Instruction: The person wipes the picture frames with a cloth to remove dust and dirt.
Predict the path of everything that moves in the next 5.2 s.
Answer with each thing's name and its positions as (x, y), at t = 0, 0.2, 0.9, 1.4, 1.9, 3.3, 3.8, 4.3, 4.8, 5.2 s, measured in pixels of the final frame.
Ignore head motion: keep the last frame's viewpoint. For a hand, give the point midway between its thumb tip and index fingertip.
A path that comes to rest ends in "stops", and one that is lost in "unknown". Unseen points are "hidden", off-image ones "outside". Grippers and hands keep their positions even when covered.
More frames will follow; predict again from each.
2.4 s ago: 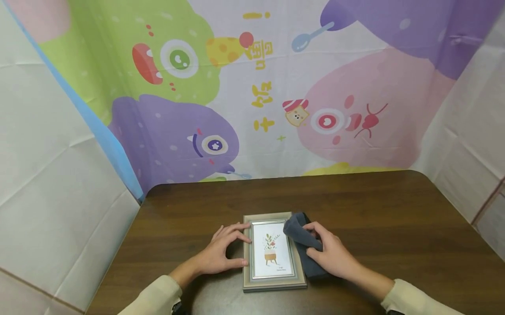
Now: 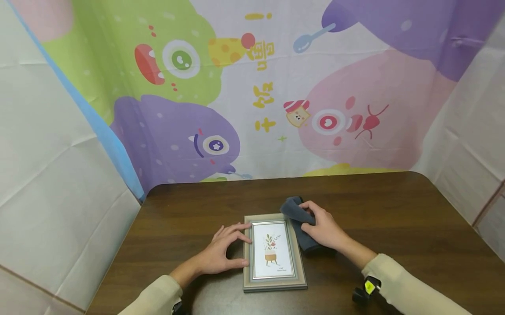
dark gray and yellow cloth: (301, 222) (304, 223) (311, 244) (302, 256) (302, 272) (267, 280) (270, 280) (286, 278) (297, 276) (293, 277)
right hand: (295, 214) (298, 213) (305, 234) (301, 259) (297, 284) (253, 296) (256, 296) (275, 297) (288, 294) (280, 294)

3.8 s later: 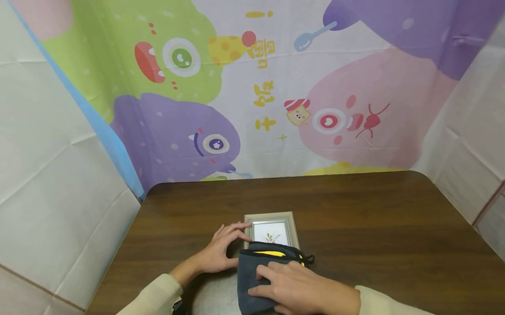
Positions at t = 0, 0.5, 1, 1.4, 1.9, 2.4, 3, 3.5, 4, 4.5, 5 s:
dark gray and yellow cloth: (270, 279) (286, 277) (298, 276) (293, 276) (274, 279) (266, 279) (274, 279) (294, 275) stops
right hand: (256, 295) (275, 296) (288, 293) (281, 293) (261, 295) (251, 296) (264, 294) (284, 287) (284, 288) (284, 281) (287, 282)

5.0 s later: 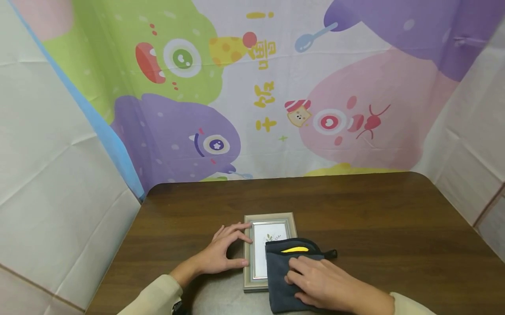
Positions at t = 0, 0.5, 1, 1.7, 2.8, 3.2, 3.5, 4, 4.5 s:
dark gray and yellow cloth: (297, 275) (290, 275) (274, 276) (268, 277) (295, 276) (292, 275) (282, 277) (269, 277) (271, 278)
right hand: (287, 284) (278, 284) (262, 285) (255, 285) (283, 284) (278, 284) (269, 286) (256, 287) (258, 286)

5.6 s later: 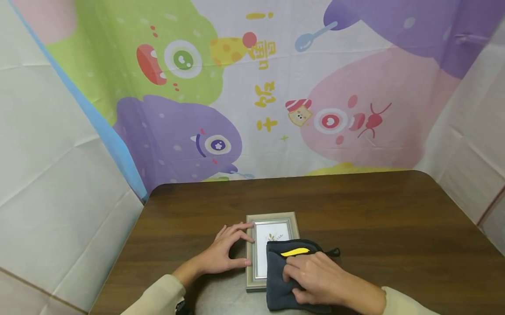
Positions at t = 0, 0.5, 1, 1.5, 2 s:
dark gray and yellow cloth: (298, 275) (304, 266) (322, 239) (333, 217) (333, 219)
right hand: (287, 278) (297, 261) (314, 231) (323, 210) (322, 219)

